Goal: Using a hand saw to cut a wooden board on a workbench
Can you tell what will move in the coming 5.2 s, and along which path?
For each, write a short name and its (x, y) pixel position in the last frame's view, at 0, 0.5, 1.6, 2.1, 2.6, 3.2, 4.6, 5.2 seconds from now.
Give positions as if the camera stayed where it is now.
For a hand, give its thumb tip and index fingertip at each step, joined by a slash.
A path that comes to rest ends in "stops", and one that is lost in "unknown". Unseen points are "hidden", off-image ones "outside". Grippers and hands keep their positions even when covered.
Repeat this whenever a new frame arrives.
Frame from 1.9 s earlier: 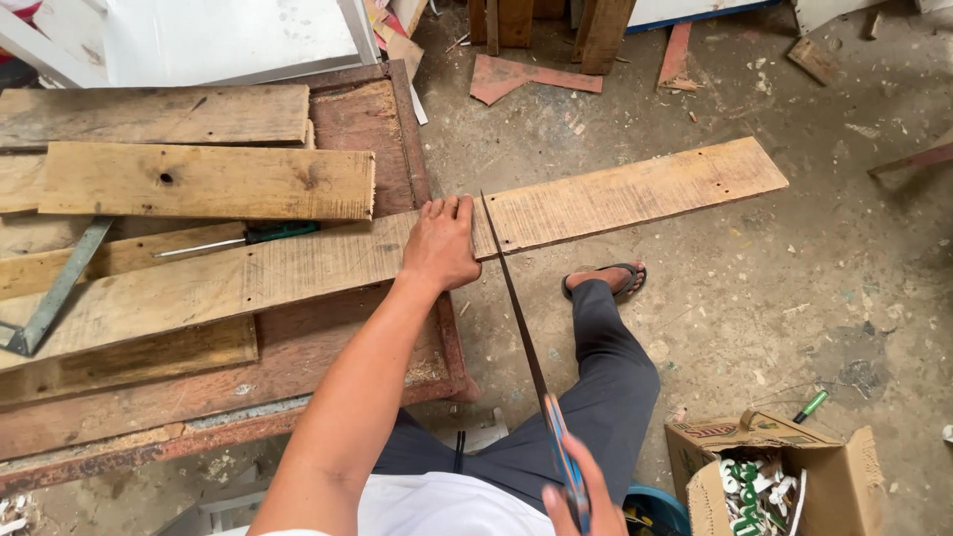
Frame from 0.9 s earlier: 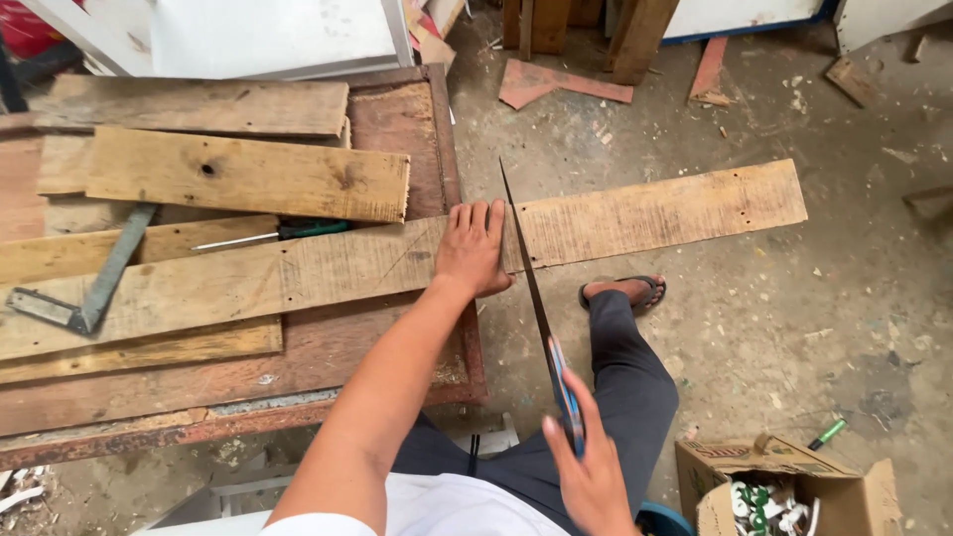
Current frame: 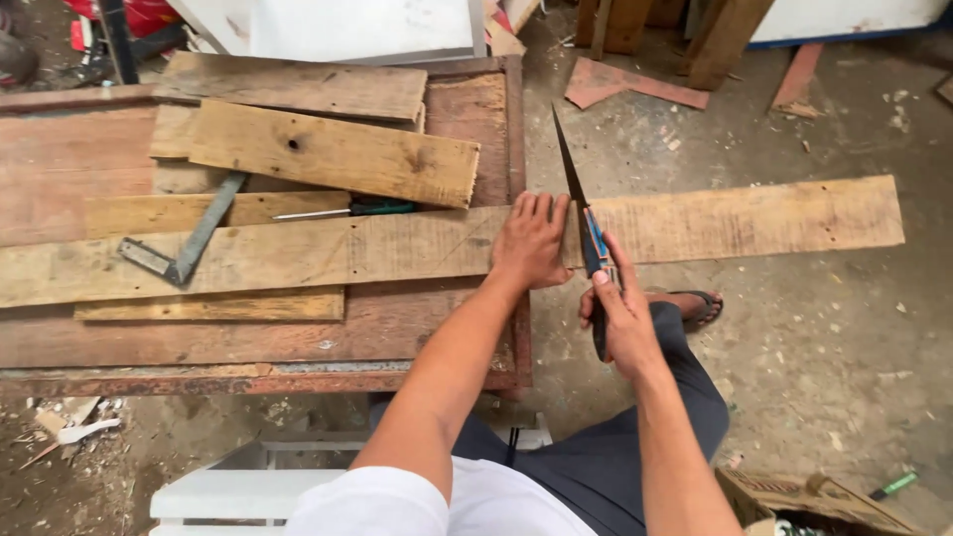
hand saw with blue handle: (587, 223) (603, 302) (615, 386) (594, 265) (589, 245) (618, 416) (598, 242) (619, 421)
long wooden board: (450, 244) (463, 244) (469, 241) (468, 241) (469, 241) (478, 234) (470, 234) (478, 232)
left hand: (567, 280)/(565, 198) (565, 278)/(564, 200) (575, 278)/(565, 195) (572, 275)/(566, 195) (552, 256)/(563, 205) (553, 251)/(570, 198) stops
right hand: (597, 274)/(602, 238) (625, 389)/(621, 342) (630, 485)/(637, 436) (609, 353)/(612, 311) (597, 305)/(600, 269) (635, 507)/(642, 464) (609, 308)/(610, 269) (629, 519)/(642, 456)

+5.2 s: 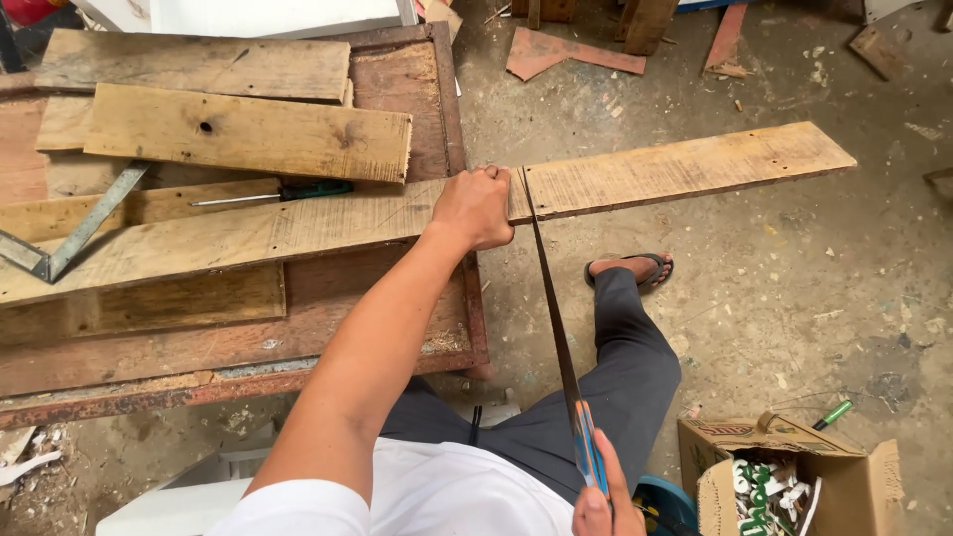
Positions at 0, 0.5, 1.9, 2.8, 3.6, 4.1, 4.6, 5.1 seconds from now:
hand saw with blue handle: (570, 384) (540, 222) hidden (576, 380) (528, 215) (534, 243) (553, 296) (533, 220)
long wooden board: (417, 210) (411, 209) (414, 210) (409, 220) stops
left hand: (501, 224)/(499, 184) (501, 225)/(499, 183) (497, 223)/(504, 171) (501, 240)/(504, 177) (514, 260)/(500, 166) (511, 245)/(503, 167) (512, 237)/(507, 165) (515, 233)/(507, 165)
right hand: (585, 477)/(594, 416) (555, 304)/(555, 260) unknown

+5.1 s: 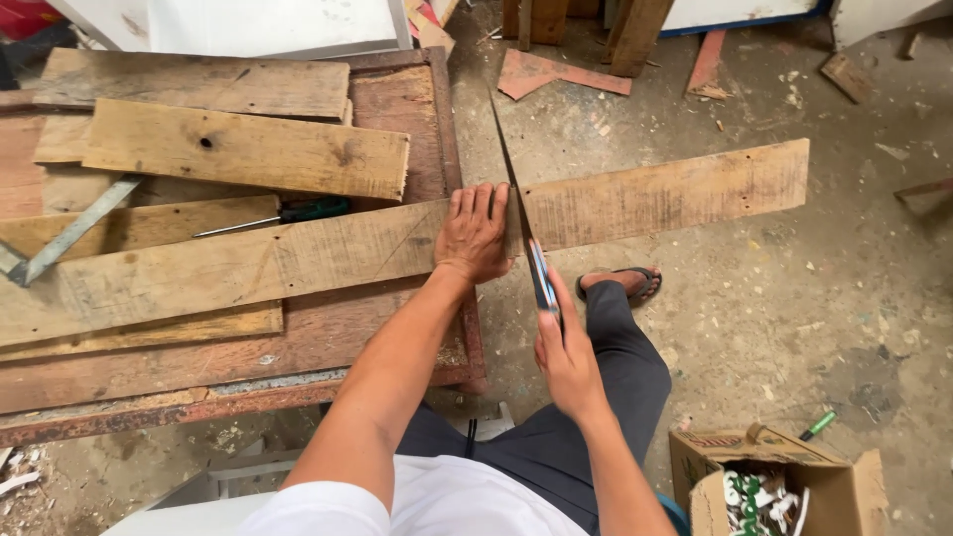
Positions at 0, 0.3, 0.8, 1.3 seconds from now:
hand saw with blue handle: (529, 238) (566, 386) (522, 207) (557, 354)
right hand: (546, 319)/(548, 273) (590, 481)/(599, 434) (539, 266)/(536, 233) (576, 442)/(582, 396)

